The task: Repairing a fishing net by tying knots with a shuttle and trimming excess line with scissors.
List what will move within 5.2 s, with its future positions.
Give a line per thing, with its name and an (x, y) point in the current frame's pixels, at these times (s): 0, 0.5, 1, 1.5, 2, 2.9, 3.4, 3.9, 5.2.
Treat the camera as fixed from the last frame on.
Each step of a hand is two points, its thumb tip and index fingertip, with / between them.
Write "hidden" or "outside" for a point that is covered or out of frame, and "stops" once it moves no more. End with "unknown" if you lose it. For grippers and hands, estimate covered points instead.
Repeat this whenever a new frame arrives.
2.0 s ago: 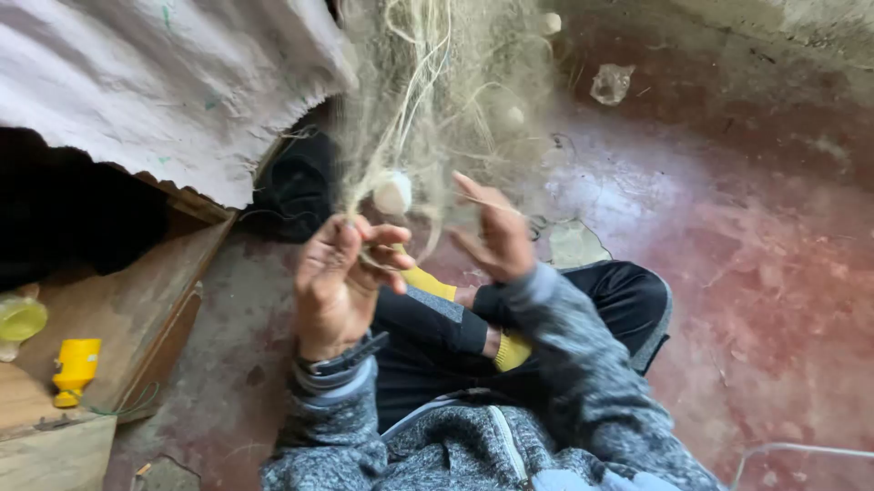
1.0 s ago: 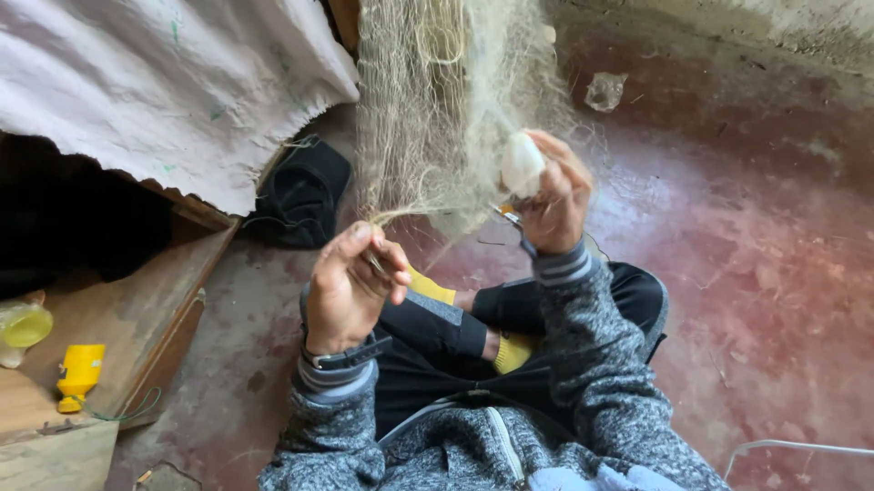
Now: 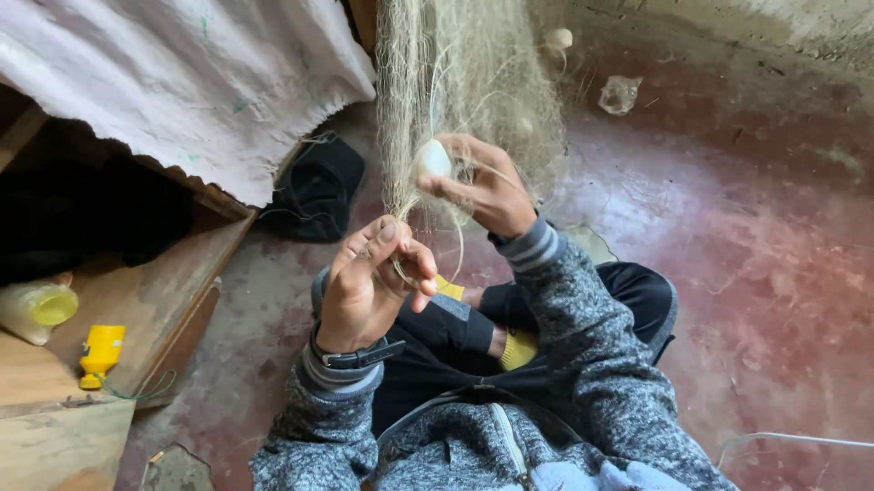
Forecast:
pale fishing net with white floats: (462, 102) (456, 102) (443, 114) (442, 111) (447, 114) (433, 114) (431, 120) (452, 116) (497, 123)
orange netting shuttle: (543, 194) (528, 189) (516, 196) (505, 202) (494, 208) (478, 215) (496, 208) (549, 188) hidden
left hand: (392, 226)/(403, 247) (344, 210)/(356, 231) (341, 213)/(355, 236) (349, 234)/(365, 253) (327, 229)/(342, 251) (280, 197)/(299, 217) (283, 205)/(300, 229) (345, 225)/(362, 215) (558, 214)/(561, 202)
right hand: (417, 182)/(426, 142) (532, 176)/(519, 150) (474, 161)/(466, 136) (425, 175)/(437, 127) (527, 178)/(523, 127) (490, 189)/(490, 146) (504, 195)/(495, 138) (567, 141)/(544, 134) (519, 209)/(514, 192)

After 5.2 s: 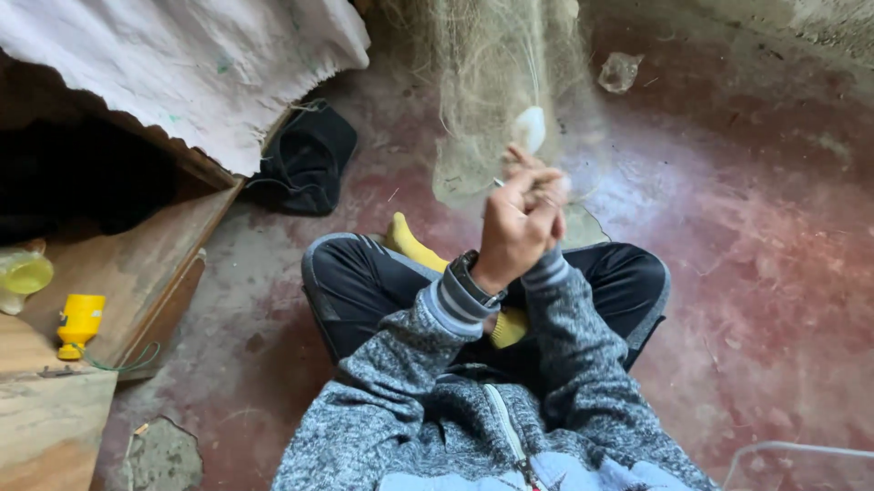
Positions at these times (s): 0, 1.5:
pale fishing net with white floats: (503, 89) (547, 102)
left hand: (564, 185)/(566, 173) (485, 358)/(478, 348)
right hand: (520, 181)/(516, 165) (642, 146)/(622, 117)

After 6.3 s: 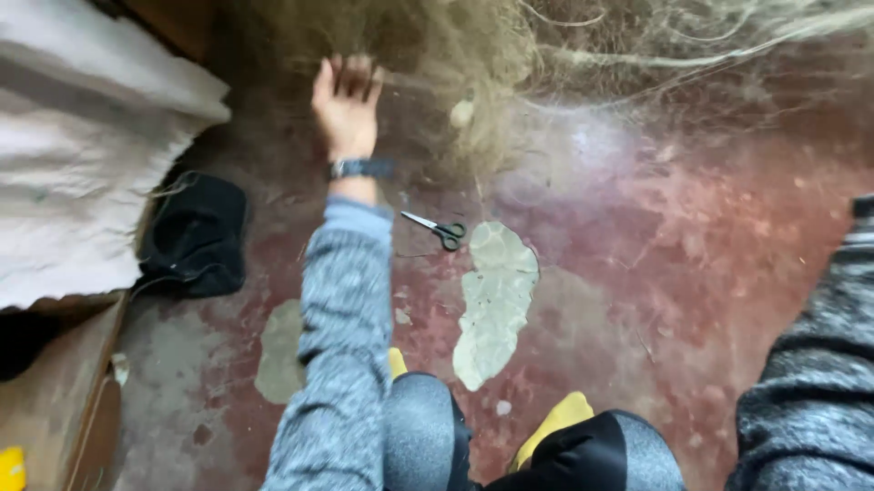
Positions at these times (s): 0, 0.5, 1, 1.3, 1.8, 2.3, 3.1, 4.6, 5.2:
pale fishing net with white floats: (478, 55) (393, 91) (389, 103) (365, 108) (379, 122) (371, 109) (359, 116) (342, 113) (325, 58)
orange netting shuttle: hidden hidden (452, 230) (497, 264) (505, 269) (500, 263) (506, 254) (514, 258) (520, 252)
left hand: (325, 68)/(335, 64) (286, 243)/(269, 217) (335, 271)/(344, 239) (285, 276)/(304, 287) (310, 278)/(331, 255) (301, 274)/(315, 284) (277, 274)/(284, 276) (257, 265)/(271, 250) (247, 250)/(272, 234)

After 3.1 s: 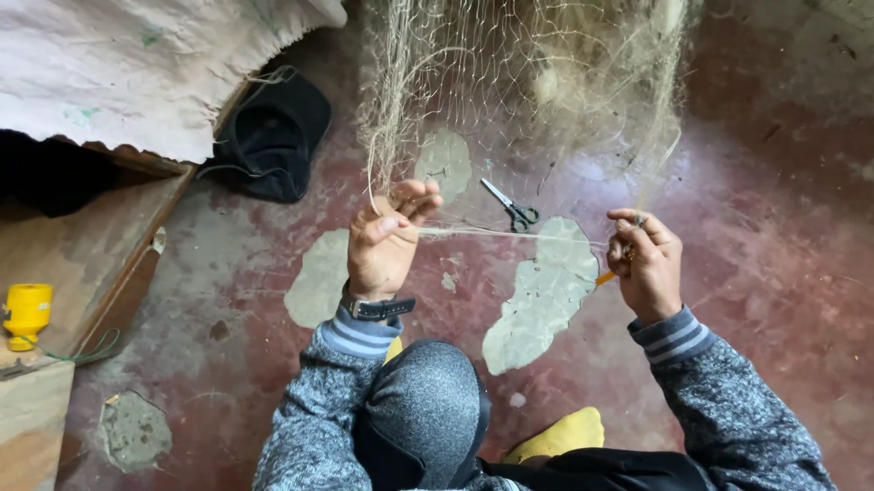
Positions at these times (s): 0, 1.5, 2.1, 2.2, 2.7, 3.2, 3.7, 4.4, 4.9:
pale fishing net with white floats: (533, 82) (515, 73) (525, 7) outside outside (564, 1) (569, 17) (630, 24) (570, 27)
orange netting shuttle: (609, 274) (612, 281) (622, 277) (633, 264) (557, 255) (588, 276) (665, 258) (796, 228) (671, 241)
left hand: (395, 220)/(402, 224) (378, 203)/(399, 193) (368, 184)/(397, 176) (383, 180)/(413, 176) (486, 181)/(522, 173) (443, 135)/(460, 152) (414, 178)/(422, 197) (412, 185)/(437, 210) (431, 190)/(459, 221)
right hand: (621, 222)/(614, 211) (619, 230)/(615, 220) (639, 216)/(642, 234) (655, 208)/(653, 220) (589, 199)/(537, 204) (619, 210)/(575, 197) (750, 200)/(699, 178) outside (700, 176)/(701, 159)

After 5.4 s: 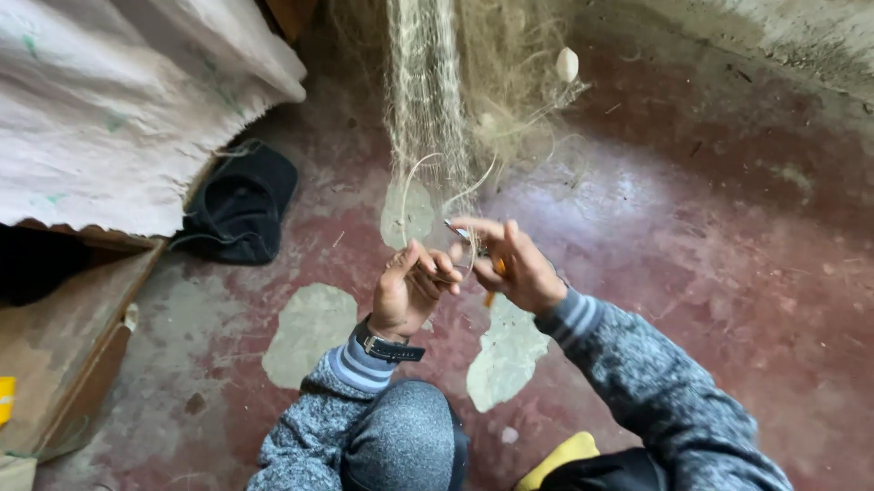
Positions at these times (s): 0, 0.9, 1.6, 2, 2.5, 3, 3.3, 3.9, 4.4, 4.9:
pale fishing net with white floats: (471, 95) (475, 92) (485, 92) (499, 95) (507, 109) (496, 148) (454, 144) (447, 142) (467, 141) (464, 141)
orange netting shuttle: (494, 282) (600, 253) (649, 253) (652, 243) (635, 195) (549, 239) (479, 275) (499, 249) (508, 248) (445, 275)
left hand: (410, 243)/(432, 271) (352, 235)/(366, 228) (309, 243)/(323, 252) (346, 255)/(369, 275) (374, 224)/(384, 210) (386, 239)/(388, 236) (370, 238)/(374, 234) (326, 234)/(343, 236) (398, 230)/(410, 226) (383, 228)/(393, 227)
right hand: (503, 219)/(459, 221) (618, 204)/(632, 176) (671, 204)/(683, 184) (684, 191)/(698, 172) (659, 142)/(662, 130) (602, 155)/(602, 154) (451, 203)/(431, 229) (553, 202)/(520, 193) (545, 199)/(520, 183) (455, 227)/(446, 229)

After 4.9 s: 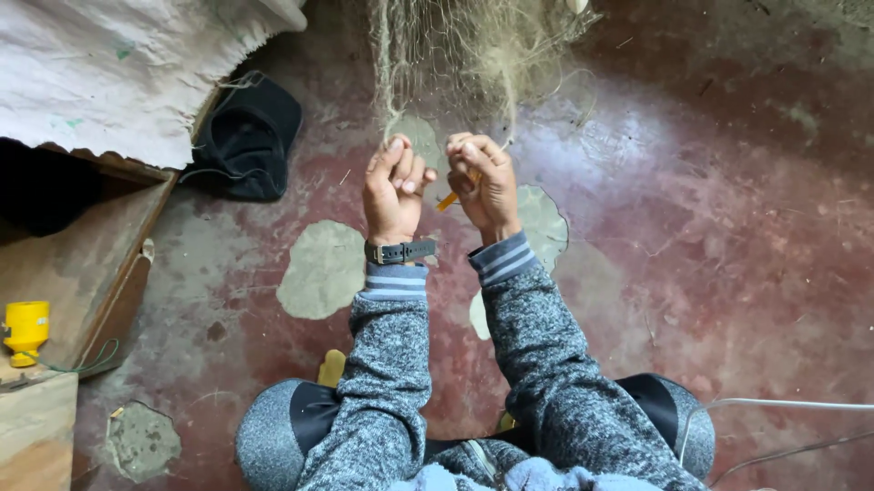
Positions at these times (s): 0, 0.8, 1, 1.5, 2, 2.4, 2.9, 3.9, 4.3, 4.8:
pale fishing net with white floats: (478, 55) (468, 58) (469, 62) (483, 71) (491, 85) (483, 88) (476, 91) (451, 101) (459, 102) (458, 99)
orange netting shuttle: (456, 194) (485, 185) (484, 186) (488, 194) (492, 209) (481, 211) hidden hidden hidden hidden
black-handled scissors: (478, 180) (478, 180) (478, 180) (478, 180) (478, 180) (478, 180) (479, 180) (489, 188) (462, 201) (446, 194)
left hand: (398, 145)/(407, 143) (368, 148)/(375, 144) (366, 149)/(375, 144) (402, 149)/(414, 143) (426, 160)/(434, 164) (417, 172)/(429, 177) (406, 183)/(415, 185) (403, 193)/(410, 192) (401, 189)/(408, 189) (398, 186)/(405, 187)
right hand: (467, 145)/(458, 149) (501, 137)/(493, 134) (498, 136)/(490, 131) (508, 140)/(498, 135) (512, 155)/(506, 151) (500, 156)/(493, 152) (494, 186)/(498, 173) (491, 213)/(499, 204) (461, 212)/(460, 197) (452, 215)/(446, 199)

